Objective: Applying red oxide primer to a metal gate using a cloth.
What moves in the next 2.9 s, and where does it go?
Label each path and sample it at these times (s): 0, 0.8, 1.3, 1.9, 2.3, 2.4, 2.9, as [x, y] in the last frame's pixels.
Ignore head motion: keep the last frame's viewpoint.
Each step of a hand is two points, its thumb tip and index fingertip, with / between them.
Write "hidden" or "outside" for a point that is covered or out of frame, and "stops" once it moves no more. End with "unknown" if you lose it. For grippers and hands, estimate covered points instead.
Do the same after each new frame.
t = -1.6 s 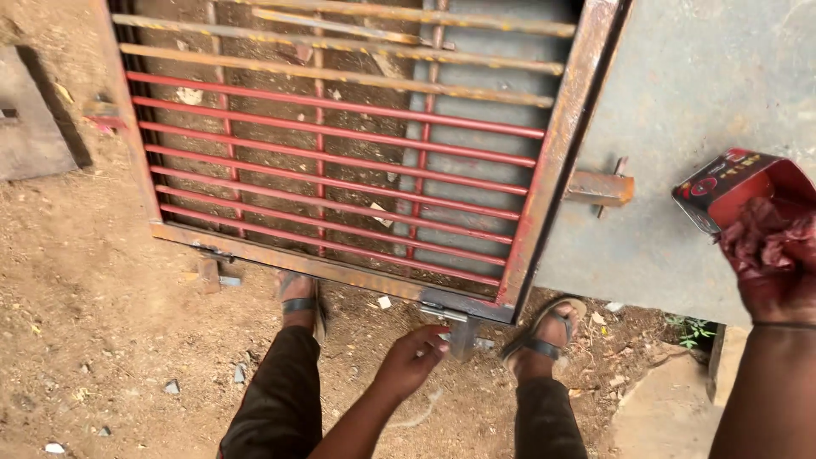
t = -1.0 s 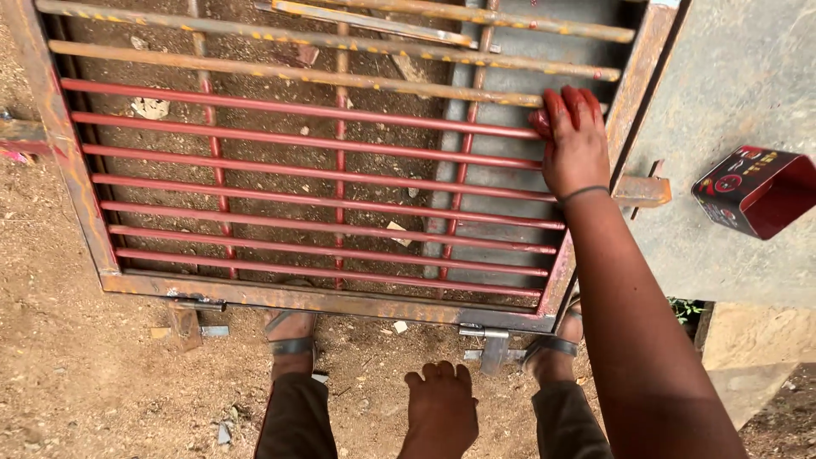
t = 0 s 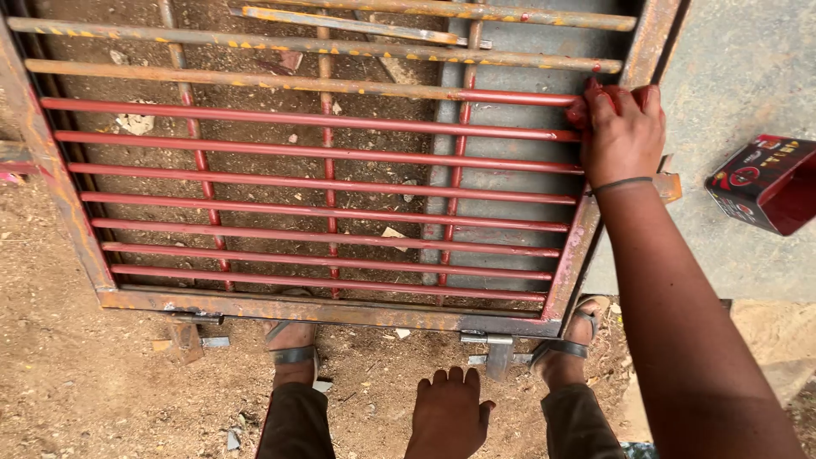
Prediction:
red primer-soaked cloth: [584, 111] [580, 93] [548, 109] [524, 104] [368, 89] [392, 94] [310, 91]
left hand: [488, 407]/[465, 384] [486, 400]/[463, 380] [488, 399]/[463, 382] [482, 402]/[458, 382] [482, 398]/[455, 381] [481, 401]/[455, 384] [458, 407]/[438, 389]
right hand: [585, 115]/[583, 95] [584, 110]/[585, 85] [550, 113]/[555, 70] [533, 116]/[529, 85] [388, 98]/[378, 75] [420, 103]/[403, 86] [315, 82]/[312, 73]

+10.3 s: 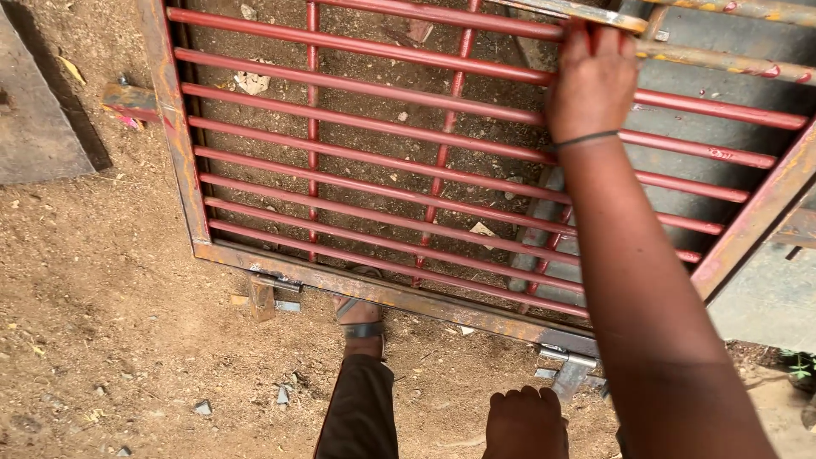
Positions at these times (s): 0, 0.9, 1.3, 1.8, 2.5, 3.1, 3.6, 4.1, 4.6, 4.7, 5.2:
red primer-soaked cloth: [574, 36] [595, 53] [629, 55] [604, 79] [611, 54] [663, 74] [727, 78] [797, 82] [689, 72] [781, 79] outside
right hand: [576, 53]/[571, 22] [592, 73]/[588, 46] [621, 72]/[619, 37] [603, 77]/[616, 43] [590, 93]/[582, 70] [697, 90]/[692, 54] [612, 68]/[607, 55] [806, 93]/[796, 79] [713, 81]/[707, 66] [788, 95]/[788, 71] outside

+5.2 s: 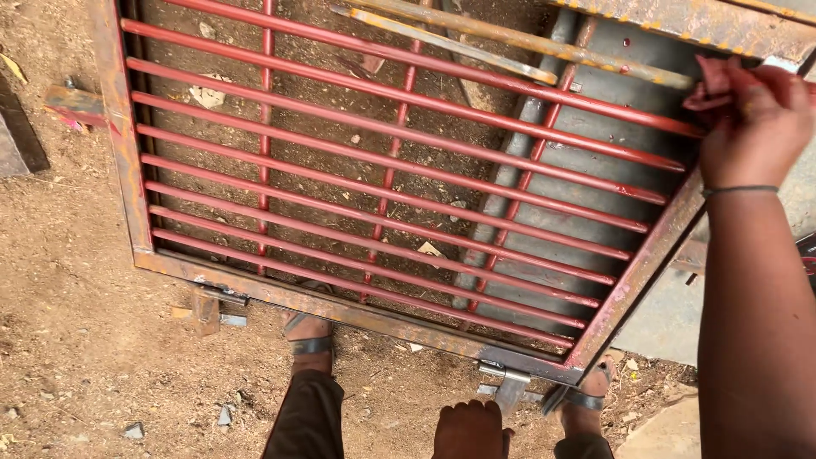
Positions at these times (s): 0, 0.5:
red primer-soaked cloth: [715, 87] [586, 66]
right hand: [735, 108]/[723, 89] [599, 59]/[597, 51]

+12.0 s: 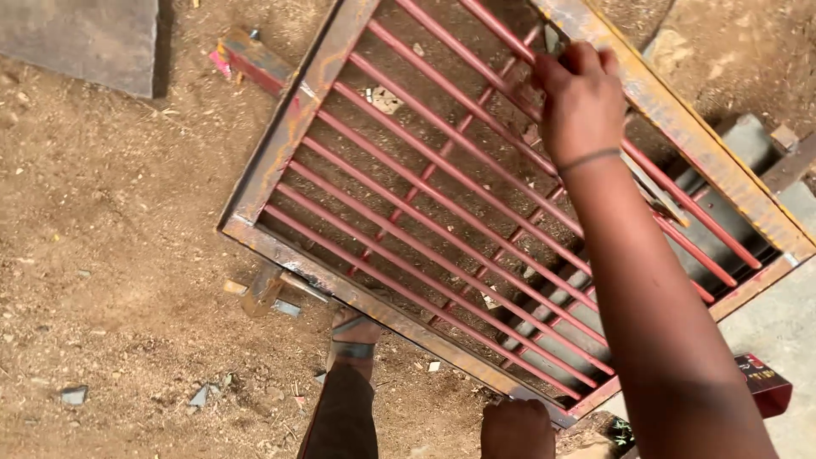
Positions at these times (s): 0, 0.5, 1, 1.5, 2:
red primer-soaked cloth: [548, 70] [636, 181] [661, 190] [685, 198] [692, 227]
right hand: [560, 87]/[536, 76] [657, 196]/[642, 185] [596, 120]/[588, 108] [684, 205]/[682, 200] [686, 223]/[689, 218]

